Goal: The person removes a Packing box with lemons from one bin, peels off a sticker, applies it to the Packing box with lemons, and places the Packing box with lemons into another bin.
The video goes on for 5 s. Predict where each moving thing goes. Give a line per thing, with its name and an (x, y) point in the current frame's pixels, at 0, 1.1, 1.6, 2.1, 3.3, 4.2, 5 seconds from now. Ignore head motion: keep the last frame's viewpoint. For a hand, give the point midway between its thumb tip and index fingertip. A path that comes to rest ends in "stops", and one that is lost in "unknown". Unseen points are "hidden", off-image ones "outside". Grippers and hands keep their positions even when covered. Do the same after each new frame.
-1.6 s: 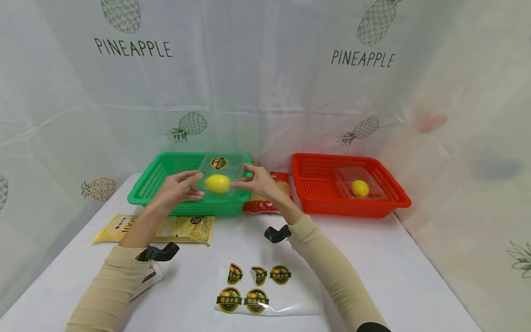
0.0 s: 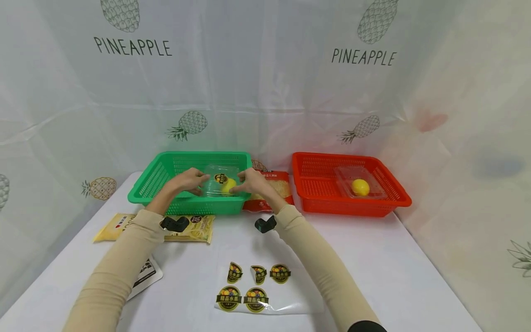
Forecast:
clear plastic box with a lemon: (360, 184) (360, 184) (360, 184) (360, 184) (355, 182) (345, 183) (343, 183)
left hand: (205, 177) (226, 167) (272, 161) (317, 175) (347, 186) (341, 187) (339, 188)
right hand: (232, 185) (255, 175) (303, 172) (350, 179) (371, 188) (364, 188) (361, 185)

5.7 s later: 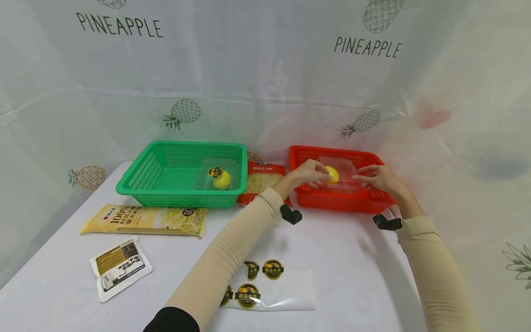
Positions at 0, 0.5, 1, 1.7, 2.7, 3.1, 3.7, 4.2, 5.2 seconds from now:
clear plastic box with a lemon: (339, 174) (337, 170) (333, 169) (328, 174) (299, 192) (285, 200) (271, 210) (264, 218) (268, 227)
left hand: (333, 177) (328, 167) (321, 161) (312, 168) (276, 187) (259, 190) (241, 195) (238, 200) (240, 209)
right hand: (360, 176) (360, 169) (358, 165) (354, 163) (327, 173) (315, 185) (303, 199) (298, 210) (297, 223)

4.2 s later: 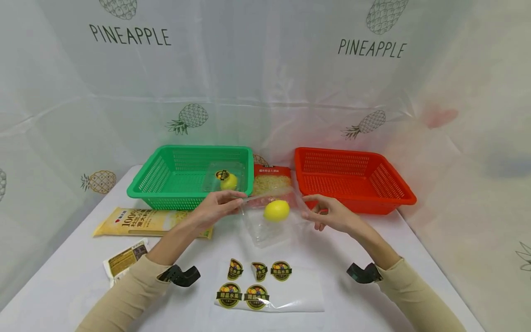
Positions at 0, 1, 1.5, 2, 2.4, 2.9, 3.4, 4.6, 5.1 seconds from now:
left hand: (245, 201) (247, 210) (249, 208) (248, 209) (244, 221) (249, 252) (264, 278) (263, 287) (263, 287)
right hand: (305, 211) (303, 224) (300, 221) (305, 224) (309, 247) (296, 271) (289, 274) stops

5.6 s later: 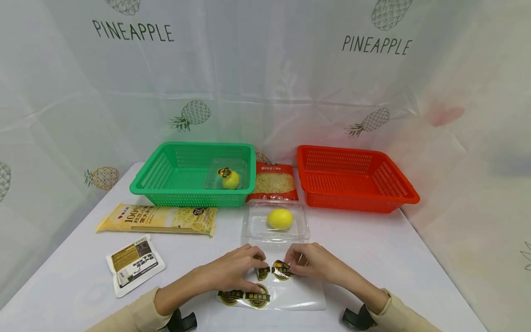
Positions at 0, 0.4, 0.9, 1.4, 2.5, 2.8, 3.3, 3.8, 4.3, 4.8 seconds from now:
round black and gold sticker: (281, 269) (283, 270) (288, 256) (290, 237) (280, 219) (279, 218) (277, 215) stops
left hand: (265, 285) (265, 285) (271, 276) (275, 247) (276, 221) (274, 218) (276, 216) (273, 214) stops
right hand: (291, 272) (291, 271) (296, 258) (295, 237) (285, 219) (286, 218) (286, 219) (285, 218) stops

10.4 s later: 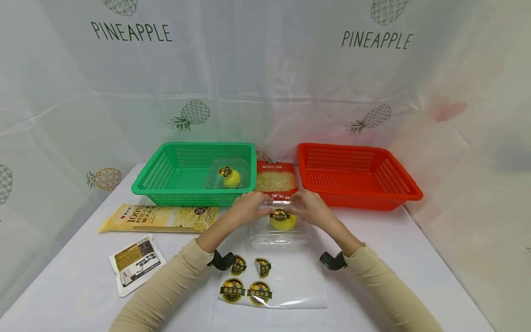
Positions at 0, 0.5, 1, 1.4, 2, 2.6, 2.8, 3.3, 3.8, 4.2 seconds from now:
clear plastic box with a lemon: (280, 223) (280, 224) (280, 224) (279, 223) (278, 224) (278, 224) (278, 225) (277, 224) (276, 220) (274, 209)
round black and gold sticker: (280, 215) (280, 215) (280, 216) (279, 215) (279, 216) (279, 216) (278, 216) (277, 215) (277, 211) (276, 200)
left hand: (276, 209) (277, 214) (268, 208) (257, 210) (250, 218) (249, 218) (248, 218) (246, 218) (244, 211) (242, 200)
right hand: (289, 208) (286, 212) (291, 210) (302, 215) (308, 224) (308, 224) (308, 224) (306, 224) (306, 220) (305, 209)

